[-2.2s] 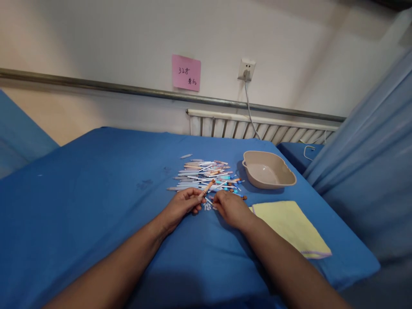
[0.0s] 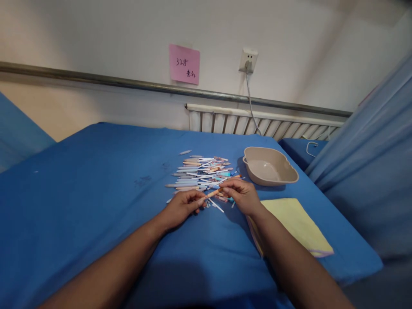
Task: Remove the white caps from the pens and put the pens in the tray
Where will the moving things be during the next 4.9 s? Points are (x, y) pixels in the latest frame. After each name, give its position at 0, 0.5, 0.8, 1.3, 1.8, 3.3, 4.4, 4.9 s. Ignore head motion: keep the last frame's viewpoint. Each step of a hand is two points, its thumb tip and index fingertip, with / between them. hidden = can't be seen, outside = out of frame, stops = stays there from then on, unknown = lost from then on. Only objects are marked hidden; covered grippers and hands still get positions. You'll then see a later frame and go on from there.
peach pen with brown top: (207, 197) (209, 198) (210, 196) (208, 192) (262, 152) (268, 165) (267, 175) (267, 175)
left hand: (207, 202)/(209, 202) (209, 203)/(209, 205) (209, 201)/(209, 202) (208, 198)/(209, 201) (258, 162)/(254, 162) (260, 169)/(258, 165) (182, 176)/(183, 174) (184, 182)/(186, 183)
right hand: (224, 189)/(219, 187) (225, 185)/(223, 190) (233, 178)/(224, 182) (233, 175)/(226, 179) (219, 184)/(215, 189) (214, 193)/(205, 186) (228, 176)/(227, 180) (214, 185)/(213, 188)

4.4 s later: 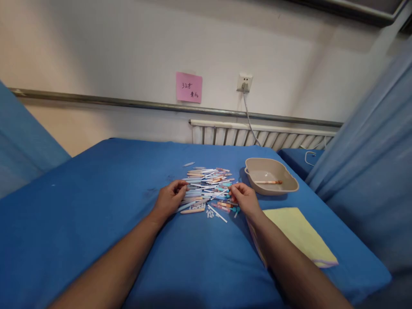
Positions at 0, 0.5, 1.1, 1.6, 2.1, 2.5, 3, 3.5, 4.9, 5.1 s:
peach pen barrel: (192, 210) (192, 210) (196, 212) (193, 208) (193, 199) (194, 202) (193, 201) (193, 201) (197, 203) (198, 203)
white pen refill: (218, 214) (218, 214) (213, 211) (215, 209) (218, 200) (217, 201) (215, 202) (208, 205) (214, 202) (213, 203)
left hand: (187, 186)/(188, 184) (189, 192)/(191, 193) (193, 213)/(195, 212) (192, 209)/(193, 209) (194, 203)/(196, 201) (194, 205)/(196, 203) (195, 205)/(197, 202) (196, 204)/(196, 202) (198, 203)/(203, 204) (198, 204)/(203, 205)
right hand: (231, 185)/(229, 189) (218, 194)/(217, 197) (221, 216)/(219, 215) (224, 213)/(219, 211) (225, 199)/(223, 201) (225, 201)/(223, 203) (221, 202)/(219, 203) (212, 207)/(204, 203) (218, 205)/(211, 202) (217, 206)/(210, 204)

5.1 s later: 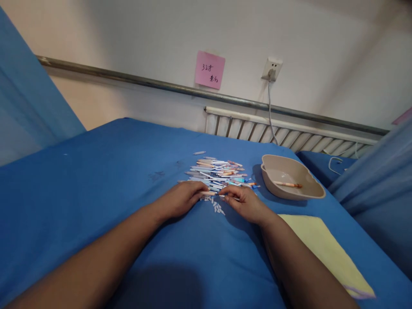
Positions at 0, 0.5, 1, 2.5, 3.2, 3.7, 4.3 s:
peach pen barrel: (205, 193) (211, 201) (223, 215) (211, 196) stops
white pen refill: (223, 196) (221, 202) (233, 210) (216, 178) stops
left hand: (206, 194)/(210, 196) (214, 203)/(218, 206) (227, 219)/(226, 225) (216, 192)/(215, 189) stops
right hand: (226, 199)/(219, 196) (223, 197)/(221, 200) (239, 179)/(217, 186) (250, 200)/(251, 201) (244, 198)/(244, 200) (244, 194)/(245, 196) (237, 200)/(238, 201)

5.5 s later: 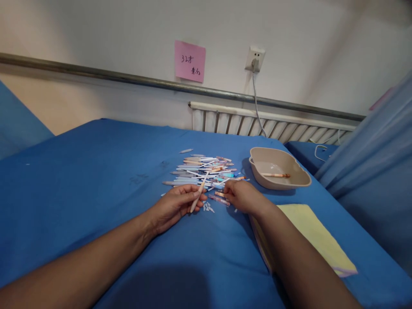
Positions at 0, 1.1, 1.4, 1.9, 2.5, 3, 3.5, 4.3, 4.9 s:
white pen refill: (205, 178) (205, 177) (206, 178) (213, 187) hidden hidden hidden hidden hidden
orange patterned pen upper barrel: (221, 195) (225, 174) (221, 174) (223, 179) (217, 186) (212, 191) (218, 188) stops
left hand: (203, 194)/(203, 192) (203, 194)/(203, 194) (202, 194)/(203, 194) (207, 201)/(208, 200) (204, 197)/(206, 197) (203, 197)/(206, 197) (198, 188)/(202, 189) (199, 190)/(200, 192) (202, 200)/(199, 185)
right hand: (226, 196)/(226, 197) (222, 177)/(226, 178) (225, 177)/(225, 178) (228, 175)/(227, 177) (220, 182)/(224, 185) (215, 187)/(218, 189) (212, 191)/(213, 192) stops

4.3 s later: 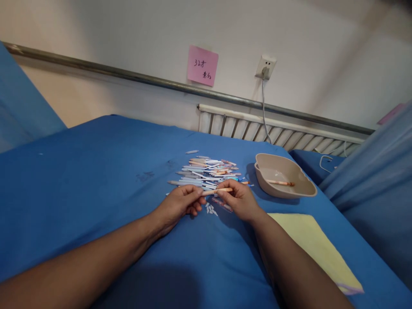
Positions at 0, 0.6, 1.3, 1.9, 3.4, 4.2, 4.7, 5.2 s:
peach pen barrel: (206, 193) (201, 195) (205, 200) (205, 196) (205, 200) (202, 205) (204, 203) (204, 207)
orange patterned pen upper barrel: (223, 191) (223, 191) (219, 191) (213, 188) (213, 193) (213, 194) (214, 196) (216, 201)
left hand: (205, 191)/(205, 193) (208, 201)/(205, 186) (210, 204)/(208, 206) (209, 198)/(208, 204) (211, 201)/(207, 203) (213, 201)/(209, 206) (213, 202)/(209, 204) (214, 207)/(209, 208)
right hand: (218, 192)/(218, 193) (218, 193)/(218, 194) (216, 198)/(217, 191) (228, 187)/(231, 191) (226, 183)/(229, 178) (227, 183)/(227, 182) (224, 184)/(229, 187) (224, 185)/(233, 197)

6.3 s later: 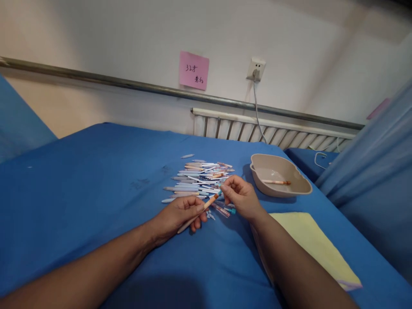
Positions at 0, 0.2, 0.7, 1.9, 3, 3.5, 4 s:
peach pen barrel: (196, 215) (196, 216) (195, 216) (209, 199) (271, 167) (271, 170) (269, 171)
orange patterned pen upper barrel: (210, 202) (210, 201) (209, 201) (217, 184) (276, 168) (276, 170) (278, 171)
teal pen topper: (220, 194) (222, 190) (219, 191) (225, 170) (284, 168) (283, 170) (287, 171)
left hand: (208, 206)/(205, 214) (206, 205)/(204, 214) (206, 206)/(204, 214) (219, 191)/(218, 194) (269, 169)/(268, 170) (268, 172)/(267, 171) (271, 168)/(270, 166)
right hand: (220, 187)/(224, 191) (230, 181)/(222, 189) (222, 186)/(221, 187) (218, 180)/(215, 186) (211, 189)/(205, 175) (211, 193)/(204, 178) unknown

